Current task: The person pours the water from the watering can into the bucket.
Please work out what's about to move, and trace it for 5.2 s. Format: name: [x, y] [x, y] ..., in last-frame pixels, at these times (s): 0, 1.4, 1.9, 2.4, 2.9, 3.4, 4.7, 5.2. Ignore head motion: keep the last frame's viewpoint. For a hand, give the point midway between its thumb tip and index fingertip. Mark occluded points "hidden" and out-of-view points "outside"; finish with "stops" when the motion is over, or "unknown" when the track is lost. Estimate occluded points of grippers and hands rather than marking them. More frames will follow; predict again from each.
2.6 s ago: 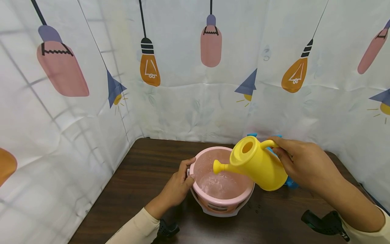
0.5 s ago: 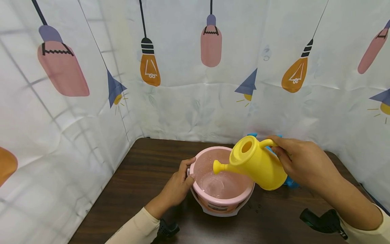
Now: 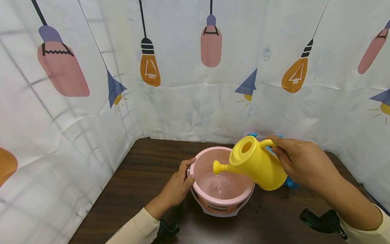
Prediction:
yellow watering can: [258, 163] [258, 162] [258, 162] [258, 162] [257, 162] [256, 162] [251, 163] [248, 163]
right hand: [264, 145] [264, 146] [263, 145] [263, 145] [262, 144] [259, 144] [251, 143] [243, 143]

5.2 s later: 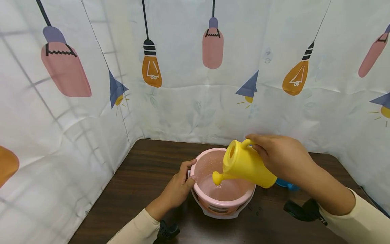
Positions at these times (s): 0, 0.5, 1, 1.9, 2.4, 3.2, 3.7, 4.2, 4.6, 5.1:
yellow watering can: [249, 164] [246, 165] [243, 167] [251, 165] [262, 165] [271, 168] [279, 173] [299, 170] [314, 165] [328, 159]
right hand: [245, 144] [237, 146] [232, 147] [246, 145] [269, 148] [293, 159] [305, 170] [324, 172] [341, 169] [352, 167]

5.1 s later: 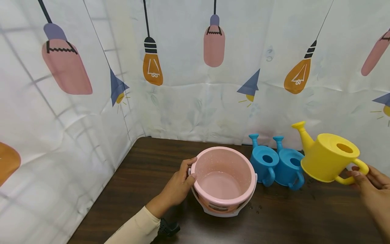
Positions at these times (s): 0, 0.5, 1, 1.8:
yellow watering can: [329, 158] [334, 157] [333, 160] [322, 168]
right hand: [354, 167] [359, 167] [356, 170] [341, 179]

